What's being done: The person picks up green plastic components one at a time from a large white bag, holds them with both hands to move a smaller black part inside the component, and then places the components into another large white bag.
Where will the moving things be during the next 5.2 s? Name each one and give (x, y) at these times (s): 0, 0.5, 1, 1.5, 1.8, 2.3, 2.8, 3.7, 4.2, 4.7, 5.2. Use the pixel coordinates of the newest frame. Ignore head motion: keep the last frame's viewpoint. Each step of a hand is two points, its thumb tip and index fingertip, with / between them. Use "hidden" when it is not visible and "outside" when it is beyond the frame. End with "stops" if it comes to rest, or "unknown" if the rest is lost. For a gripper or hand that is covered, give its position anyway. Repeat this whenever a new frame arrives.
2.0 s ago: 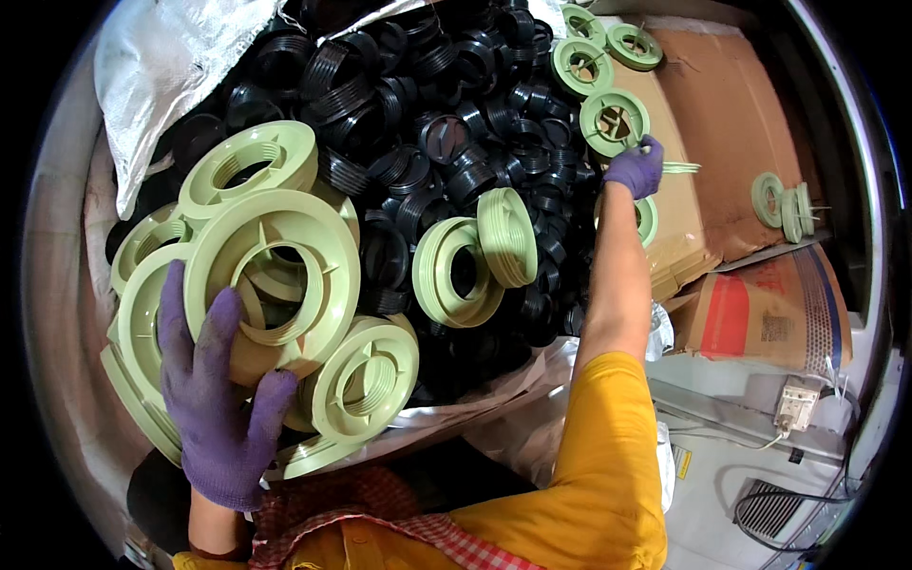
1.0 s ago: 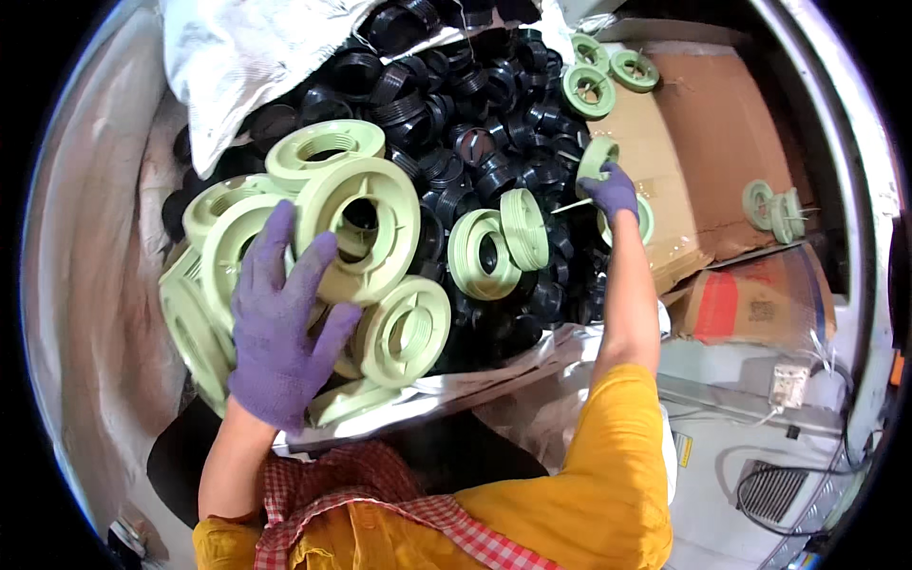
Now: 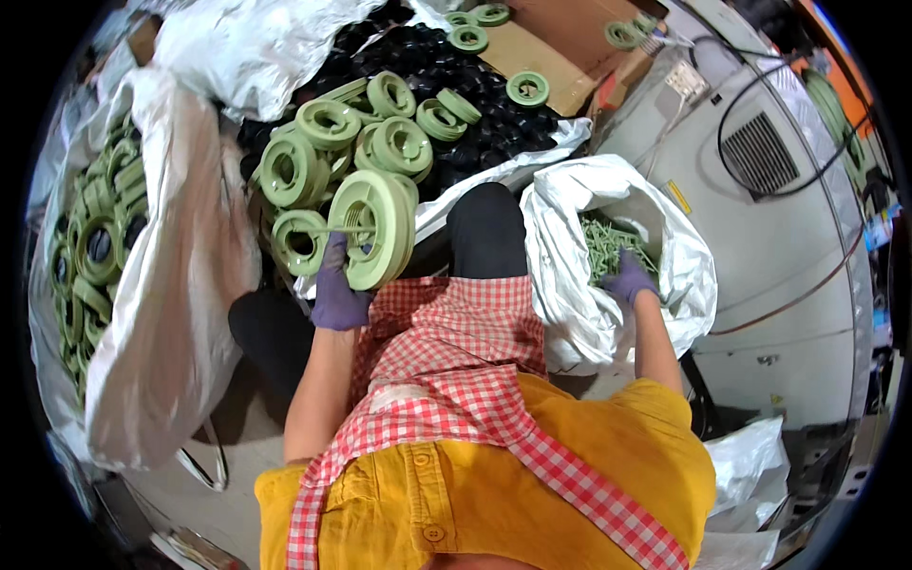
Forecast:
green plastic ring: (370, 228) (364, 222) (397, 224) (394, 242) (399, 271) (451, 319) (394, 172) (386, 227) (380, 191) stops
black threaded plug: hidden hidden hidden hidden hidden hidden hidden (400, 231) (408, 207) (402, 191) (402, 192)
left hand: (332, 231)/(357, 218) (336, 231)/(337, 218) (372, 237)/(378, 217) (374, 233)/(374, 231) (389, 259)/(404, 248) (449, 345)/(455, 325) (387, 186)/(399, 171) (399, 217)/(396, 191) (392, 200)/(389, 179) (383, 197)/(381, 181) (385, 200)/(381, 182)
right hand: (605, 275)/(625, 245) (643, 259)/(649, 239) (444, 249)/(438, 194) (398, 233)/(400, 214) (560, 185)/(563, 175) (560, 162)/(563, 153) (496, 159)/(501, 148) (404, 231)/(380, 216) (411, 222)/(388, 186) (397, 207)/(399, 164) (397, 210)/(400, 164)

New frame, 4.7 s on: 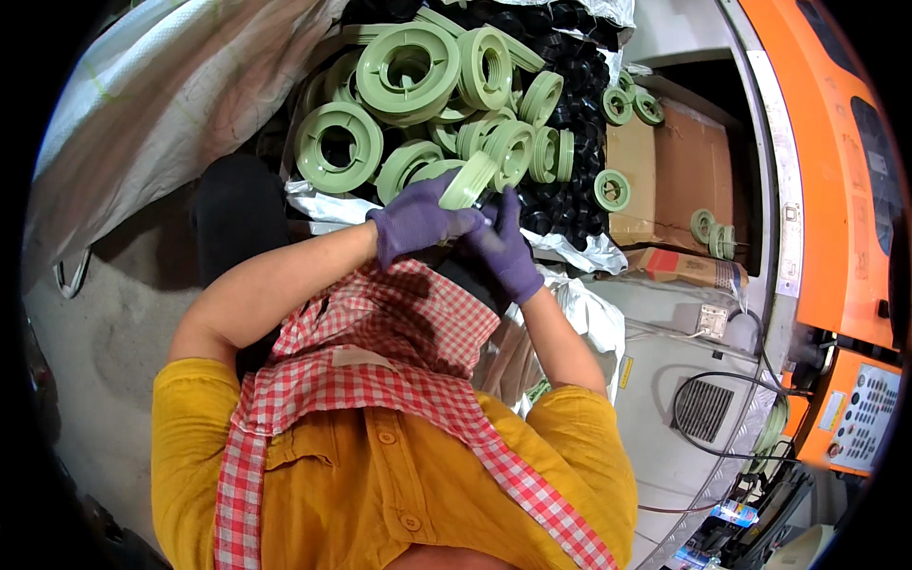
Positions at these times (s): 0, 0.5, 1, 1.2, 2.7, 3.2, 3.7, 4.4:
green plastic ring: (467, 181) (465, 185) (368, 2) hidden hidden hidden hidden hidden
green plastic ring: (408, 68) (408, 68) (408, 68) (408, 68) (401, 283) (429, 231) (308, 3) hidden
black threaded plug: hidden hidden hidden hidden (420, 305) (448, 246) hidden hidden
left hand: (481, 217)/(484, 188) (477, 219)/(482, 189) (424, 64)/(419, 43) (460, 25)/outside (420, 288)/(434, 265) (442, 282)/(435, 216) (318, 89)/(340, 60) (473, 91)/(490, 57)
right hand: (471, 224)/(505, 181) (466, 223)/(505, 181) (535, 212)/(552, 208) (533, 225)/(551, 211) (421, 305)/(412, 296) (435, 273)/(448, 222) (508, 202)/(515, 193) (501, 208)/(518, 207)

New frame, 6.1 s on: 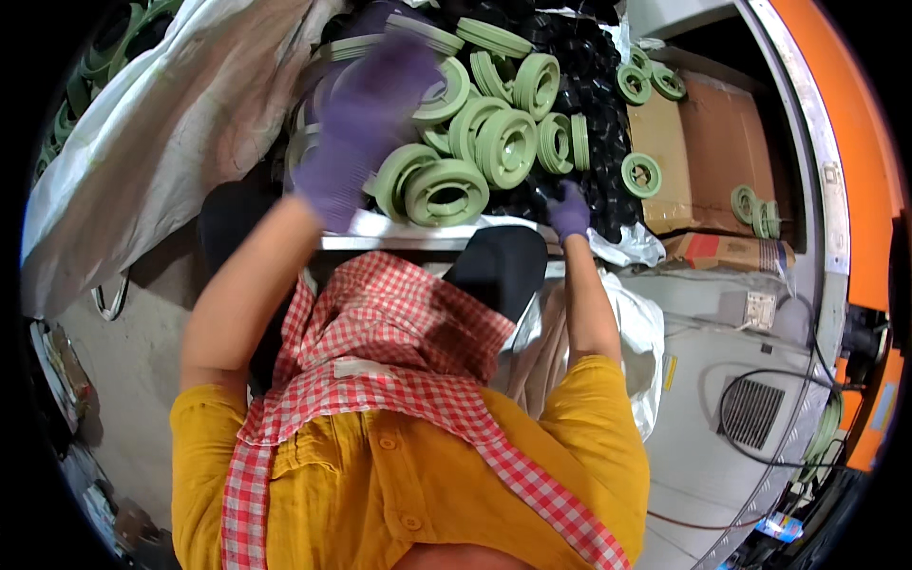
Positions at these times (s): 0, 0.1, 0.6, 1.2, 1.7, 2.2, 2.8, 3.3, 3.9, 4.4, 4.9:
green plastic ring: (506, 147) (506, 147) (493, 141) (483, 171) (420, 269) (448, 214) hidden hidden hidden hidden hidden
green plastic ring: (446, 194) (446, 194) (446, 194) (446, 194) (446, 194) (446, 194) (446, 194) (419, 202) (428, 211) (427, 221) (436, 206)
black threaded plug: hidden hidden (582, 196) (511, 189) (441, 281) (470, 224) hidden hidden hidden hidden hidden
black threaded plug: hidden hidden hidden hidden hidden hidden hidden (551, 210) (454, 226) (449, 233) (456, 216)
left hand: (423, 118)/(427, 79) (505, 206)/(531, 178) (490, 170)/(489, 161) (491, 216)/(478, 152) (451, 268)/(459, 240) (463, 264)/(445, 198) (331, 105)/(341, 52) (412, 239)/(431, 207) (444, 264)/(431, 199) (439, 272)/(437, 225) (447, 243)/(444, 216)
right hand: (552, 199)/(562, 182) (541, 207)/(540, 187) (569, 196)/(585, 187) (523, 187)/(521, 175) (446, 279)/(431, 252) (463, 246)/(472, 218) (543, 202)/(561, 199) (542, 214)/(559, 212) (440, 224)/(440, 193) (438, 268)/(446, 227) (440, 258)/(453, 232)

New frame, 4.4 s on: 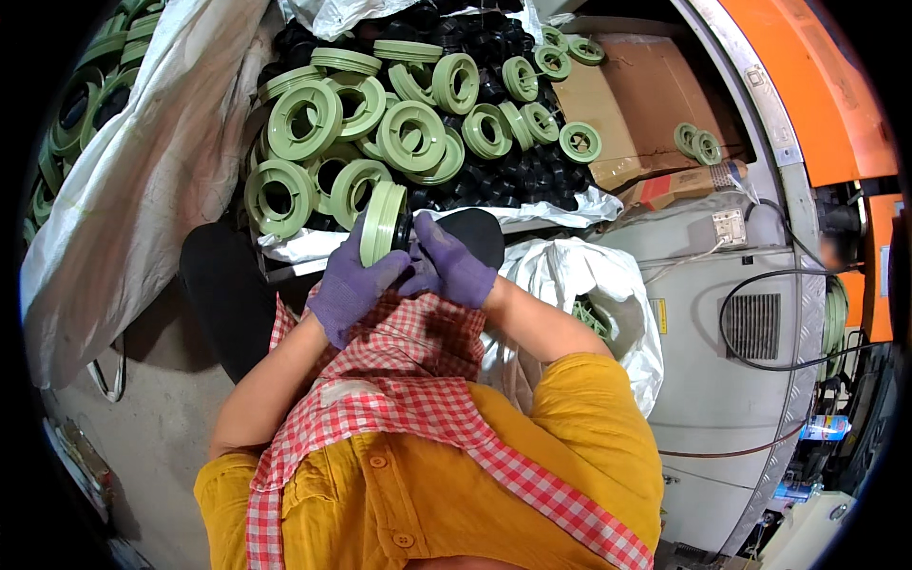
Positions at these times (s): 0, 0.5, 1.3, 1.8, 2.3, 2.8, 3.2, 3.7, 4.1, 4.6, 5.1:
green plastic ring: (412, 137) (412, 137) (409, 146) (408, 220) (397, 197) (400, 212) (383, 276) (397, 236) (400, 216) (298, 100) hidden
black threaded plug: hidden hidden hidden hidden (420, 198) (419, 218) (402, 271) (416, 242) (422, 224) (309, 78) hidden
left hand: (401, 260)/(390, 221) (402, 231)/(395, 211) (425, 187)/(424, 166) (413, 219)/(412, 211) (423, 229)/(405, 191) (417, 242)/(403, 207) (391, 263)/(404, 241) (415, 245)/(408, 223) (415, 245)/(393, 195) (300, 146)/(293, 119) (393, 154)/(392, 147)
right hand: (401, 260)/(402, 225) (403, 255)/(411, 230) (442, 199)/(438, 188) (520, 180)/(535, 176) (422, 201)/(418, 182) (418, 261)/(411, 217) (405, 289)/(391, 265) (406, 248)/(399, 228) (422, 237)/(411, 236) (459, 174)/(467, 164) (493, 163)/(506, 139)

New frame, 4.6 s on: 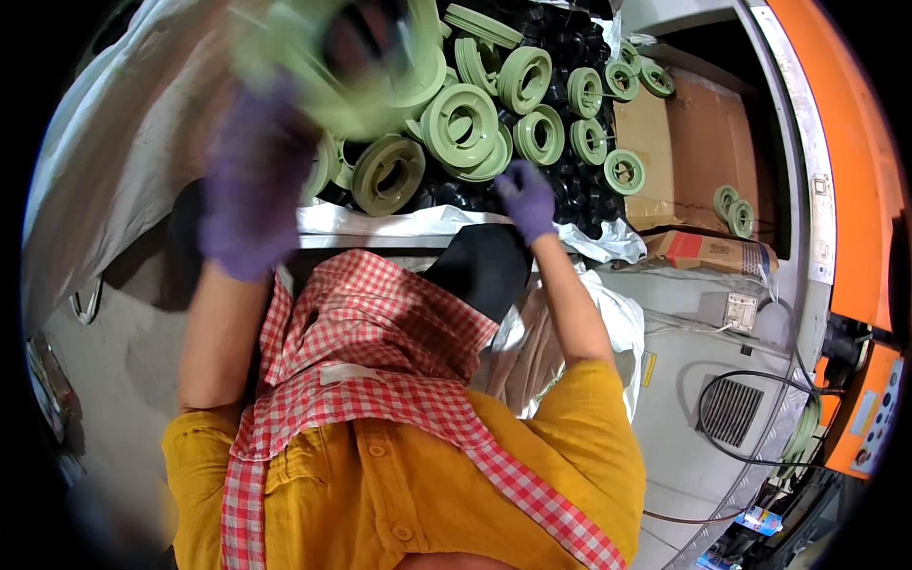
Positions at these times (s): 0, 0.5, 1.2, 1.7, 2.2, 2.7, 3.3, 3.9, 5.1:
green plastic ring: (524, 78) (524, 78) (449, 140) (447, 152) (393, 259) (402, 249) (404, 193) hidden hidden
green plastic ring: (539, 135) (552, 140) (492, 127) (492, 127) (492, 127) (492, 127) (492, 127) (481, 129) (409, 149)
black threaded plug: hidden hidden hidden (484, 204) (410, 288) (423, 287) (424, 224) hidden hidden
left hand: (332, 123)/(330, 83) (440, 153)/(438, 138) (442, 137)/(454, 123) (449, 198)/(450, 162) (417, 267)/(424, 248) (426, 263)/(432, 235) (416, 248)/(408, 204) (381, 146)/(392, 121) (409, 146)/(417, 131)
right hand: (498, 178)/(509, 169) (533, 172)/(555, 152) (521, 177)/(543, 172) (493, 196)/(510, 175) (412, 297)/(398, 272) (422, 294)/(415, 266) (430, 234)/(409, 249) (524, 152)/(500, 126) (493, 192)/(507, 186)

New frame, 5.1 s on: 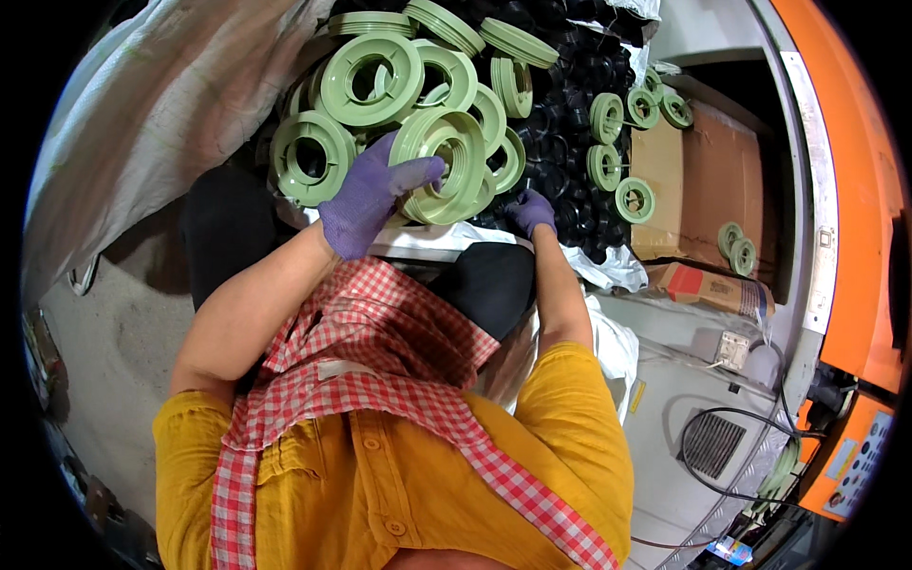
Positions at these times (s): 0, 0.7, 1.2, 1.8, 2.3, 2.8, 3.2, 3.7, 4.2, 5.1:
green plastic ring: (439, 165) (412, 255) (415, 233) hidden hidden hidden hidden hidden hidden hidden
green plastic ring: (408, 179) (408, 179) (408, 179) (408, 179) (444, 186) (409, 273) (440, 247) (430, 235) (439, 242) (427, 232)
black threaded plug: (512, 208) (440, 256) (439, 244) hidden hidden hidden hidden hidden hidden hidden
black threaded plug: hidden hidden hidden hidden (521, 213) (428, 291) (455, 278) (447, 252) (451, 278) (445, 252)
left hand: (441, 163)/(449, 148) (435, 277)/(441, 252) (430, 283)/(424, 233) (453, 194)/(468, 162) (431, 224)/(454, 199) (426, 295)/(440, 271) (436, 308)/(435, 248) (437, 296)/(435, 240) (429, 295)/(432, 230) (429, 283)/(432, 238)
right hand: (506, 208)/(521, 203) (427, 291)/(447, 271) (434, 266)/(460, 209) (509, 205)/(523, 191) (514, 212)/(521, 215) (430, 296)/(441, 291) (430, 300)/(442, 253) (423, 295)/(431, 253) (425, 290)/(434, 230) (417, 280)/(442, 231)

